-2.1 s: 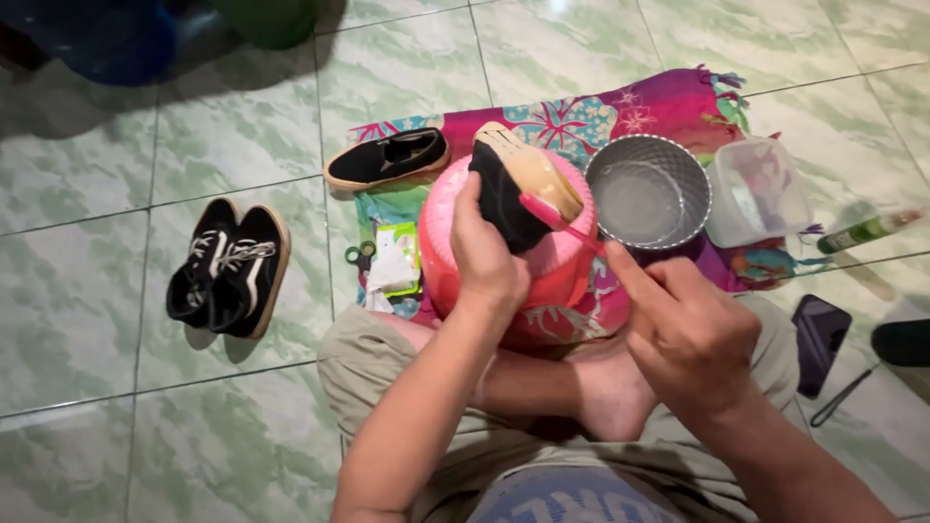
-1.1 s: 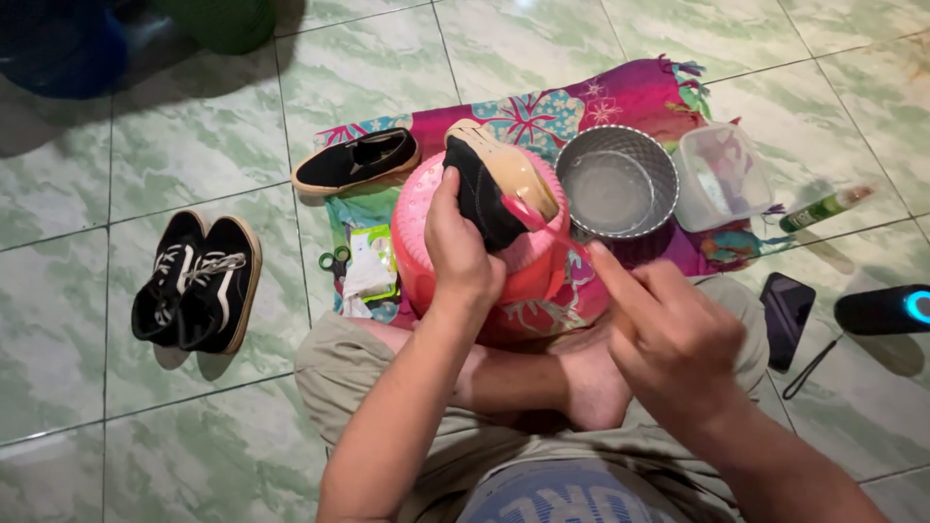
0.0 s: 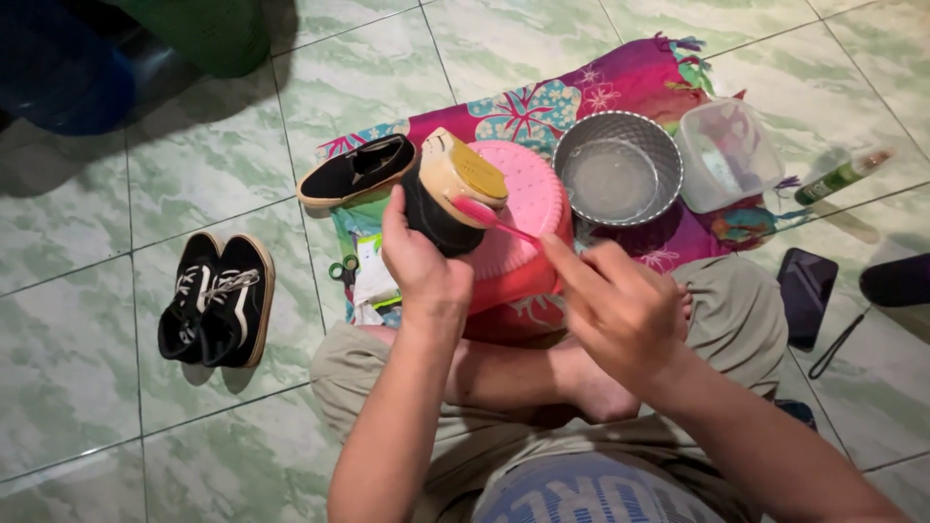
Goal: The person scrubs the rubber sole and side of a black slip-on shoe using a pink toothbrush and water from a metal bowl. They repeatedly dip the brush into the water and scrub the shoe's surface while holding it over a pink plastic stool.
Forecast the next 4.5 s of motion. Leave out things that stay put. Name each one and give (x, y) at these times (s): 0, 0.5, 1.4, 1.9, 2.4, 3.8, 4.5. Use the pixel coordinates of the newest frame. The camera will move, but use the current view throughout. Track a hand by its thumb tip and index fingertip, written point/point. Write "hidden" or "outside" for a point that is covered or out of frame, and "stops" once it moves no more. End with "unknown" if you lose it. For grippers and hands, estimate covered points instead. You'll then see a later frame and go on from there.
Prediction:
black slip-on shoe with tan sole: (453, 190) (440, 201) (448, 212) (446, 219) (446, 216) (449, 185) (449, 190)
pink toothbrush: (509, 228) (457, 245) (479, 249) (461, 257) (473, 276) (494, 217) (451, 214)
left hand: (394, 172)/(421, 175) (383, 203)/(407, 189) (390, 206)/(415, 195) (399, 208)/(427, 199) (388, 208)/(417, 200) (394, 183)/(421, 166) (401, 193)/(433, 163)
right hand: (579, 263)/(547, 247) (528, 259)/(494, 250) (535, 262)/(509, 252) (526, 270)/(494, 264) (541, 288)/(506, 279) (563, 264)/(529, 243) (521, 254)/(487, 223)

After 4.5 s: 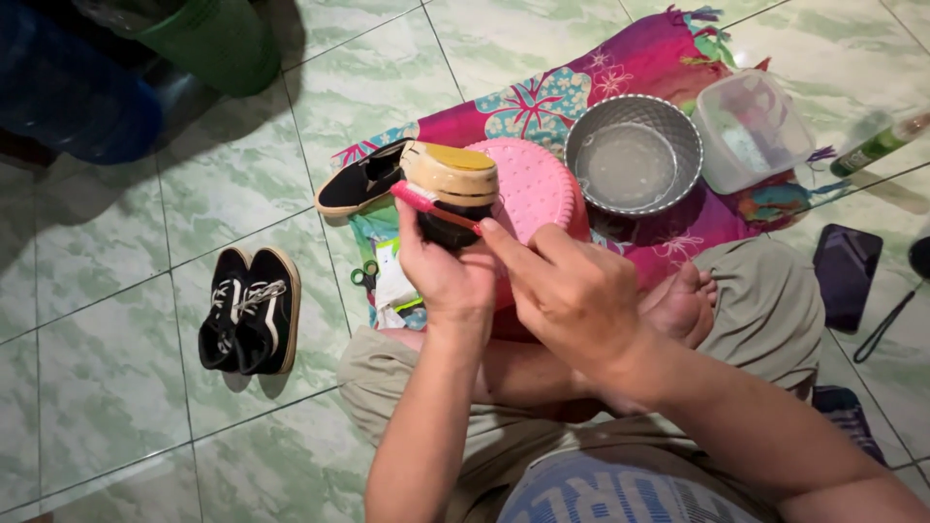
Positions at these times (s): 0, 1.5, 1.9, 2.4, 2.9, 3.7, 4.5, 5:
black slip-on shoe with tan sole: (449, 190) (414, 210) (411, 214) (420, 212) (428, 210) (455, 203) (445, 202) (460, 212)
pink toothbrush: (448, 216) (465, 236) (486, 240) (480, 253) (493, 244) (481, 246) (492, 248) (493, 244)
left hand: (402, 197)/(432, 165) (370, 223)/(386, 198) (363, 219)/(381, 204) (374, 221)/(393, 204) (375, 211)/(393, 190) (403, 211)/(424, 188) (394, 192)/(413, 167) (419, 204)/(443, 188)
right hand: (520, 252)/(483, 223) (492, 261)/(481, 239) (516, 262)/(506, 243) (515, 257)/(505, 243) (535, 241)/(525, 233) (574, 274)/(523, 243) (595, 273)/(538, 248) (591, 270)/(536, 242)

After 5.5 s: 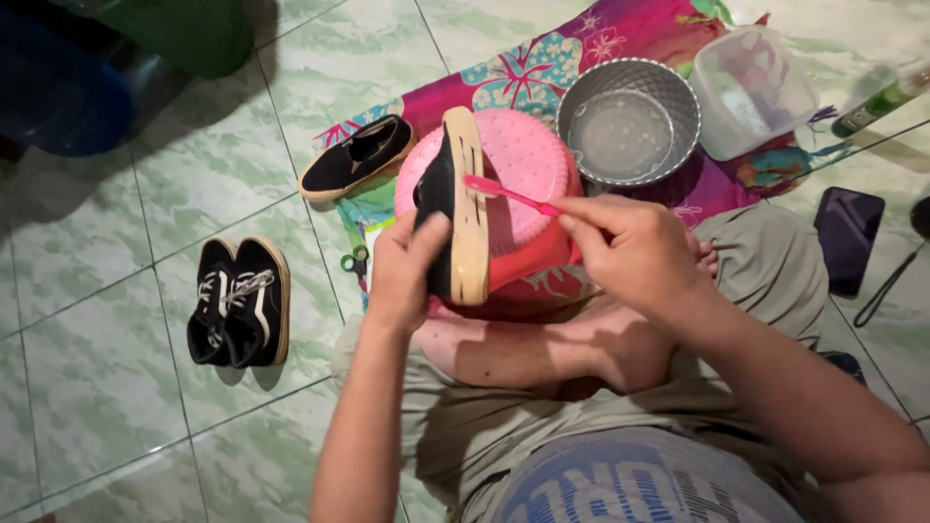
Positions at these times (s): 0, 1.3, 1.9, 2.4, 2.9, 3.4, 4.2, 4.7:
black slip-on shoe with tan sole: (452, 205) (473, 173) (406, 140) (441, 162) (436, 195) (441, 210) (453, 198) (454, 196)
pink toothbrush: (522, 199) (644, 132) (665, 132) (666, 94) (610, 126) (621, 146) (477, 242) (478, 237)
left hand: (442, 215)/(444, 226) (564, 236)/(458, 197) (330, 216)/(343, 173) (327, 205)/(356, 172) (325, 207)/(362, 175) (329, 225)/(354, 173) (357, 225)/(351, 205) (360, 222)/(356, 206)
right hand: (565, 218)/(552, 204) (664, 143)/(661, 150) (684, 159)/(682, 143) (653, 132)/(659, 122) (589, 161)/(584, 160) (604, 185)/(602, 180) (539, 270)/(503, 256) (534, 267)/(499, 254)

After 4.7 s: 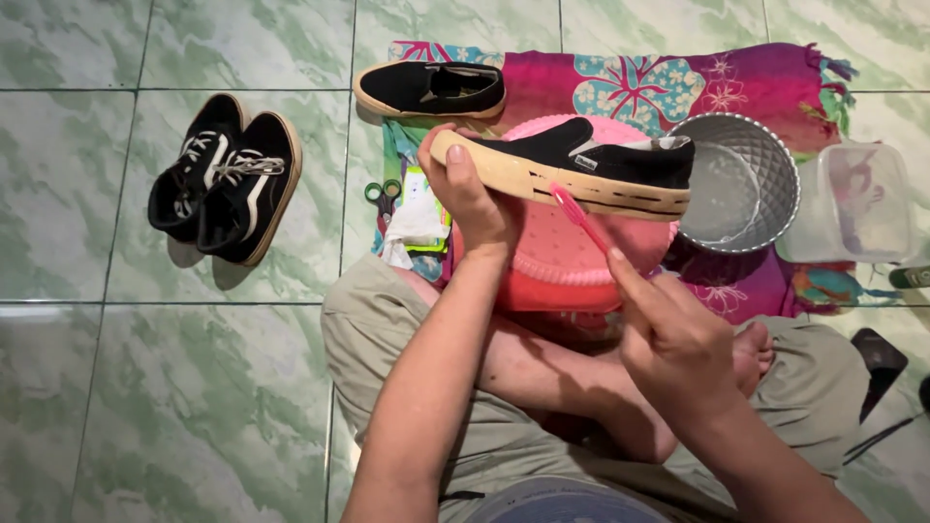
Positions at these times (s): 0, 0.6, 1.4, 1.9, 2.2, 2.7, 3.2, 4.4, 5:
black slip-on shoe with tan sole: (564, 171) (564, 161) (571, 152) (575, 157) (587, 153) (568, 163) (565, 171) (554, 162) (555, 159)
pink toothbrush: (590, 228) (546, 212) (510, 427) (556, 357) (601, 408) (506, 330) (628, 238) (632, 214) (552, 210)
left hand: (448, 151)/(444, 131) (441, 145)/(442, 131) (450, 109)/(472, 90) (461, 131)/(496, 100) (476, 120)/(495, 103) (453, 130)/(474, 100) (438, 155)/(445, 128) (445, 145)/(444, 126) (436, 147)/(436, 130)
right hand: (638, 289)/(610, 258) (585, 278)/(566, 242) (516, 450)/(479, 400) (525, 485)/(508, 387) (553, 359)/(546, 230) (576, 365)/(594, 261) (656, 300)/(646, 259) (647, 278)/(647, 241) (588, 271)/(572, 240)

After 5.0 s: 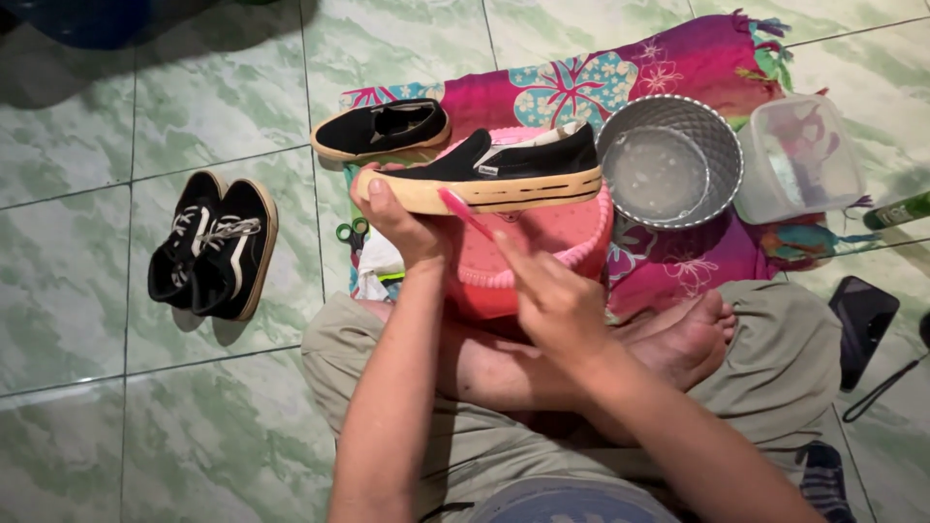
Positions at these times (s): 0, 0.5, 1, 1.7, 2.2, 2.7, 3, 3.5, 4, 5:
pink toothbrush: (477, 222) (465, 219) (447, 190) (466, 218) (567, 214) (586, 208) (507, 217) (637, 187) (626, 189) (617, 182)
right hand: (524, 271)/(498, 246) (506, 269)/(481, 237) (486, 242)/(459, 202) (503, 270)/(483, 235) (588, 266)/(572, 238) (617, 260)/(600, 231) (550, 239)/(528, 217) (674, 201)/(653, 188) (670, 193)/(644, 188) (654, 184)/(633, 181)

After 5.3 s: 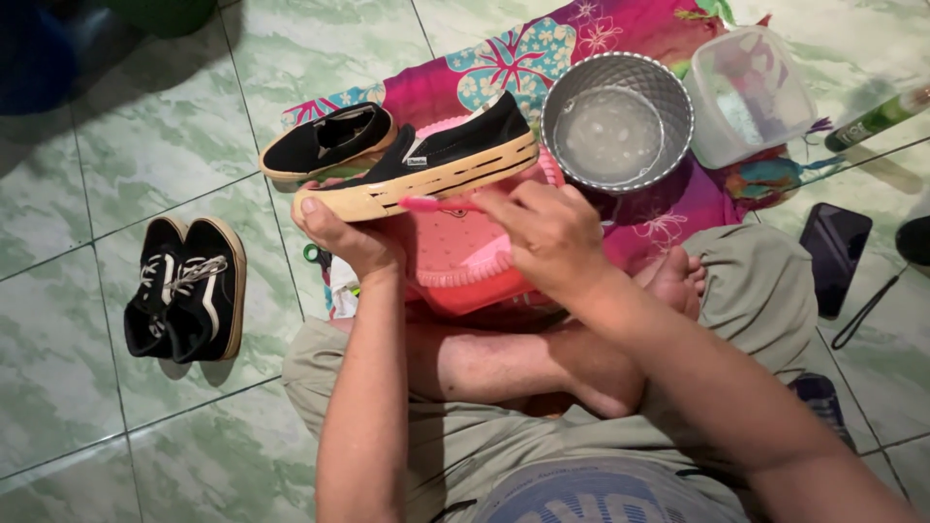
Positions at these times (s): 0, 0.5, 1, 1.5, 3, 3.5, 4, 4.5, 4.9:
pink toothbrush: (450, 205) (450, 188) (528, 168) (560, 171) (422, 224) (409, 236) (420, 221) (399, 227) (421, 231)
left hand: (301, 201)/(312, 188) (302, 205)/(310, 189) (303, 198)/(311, 183) (299, 199)/(311, 181) (307, 202)/(313, 186) (313, 207)/(311, 177) (319, 203)/(312, 176) (320, 200)/(318, 174) (293, 204)/(314, 179)
right hand: (506, 214)/(474, 200) (507, 225)/(471, 201) (559, 208)/(547, 181) (583, 206)/(575, 181) (476, 273)/(443, 234) (464, 300)/(415, 253) (484, 281)/(435, 242) (461, 279)/(411, 244) (485, 278)/(437, 248)

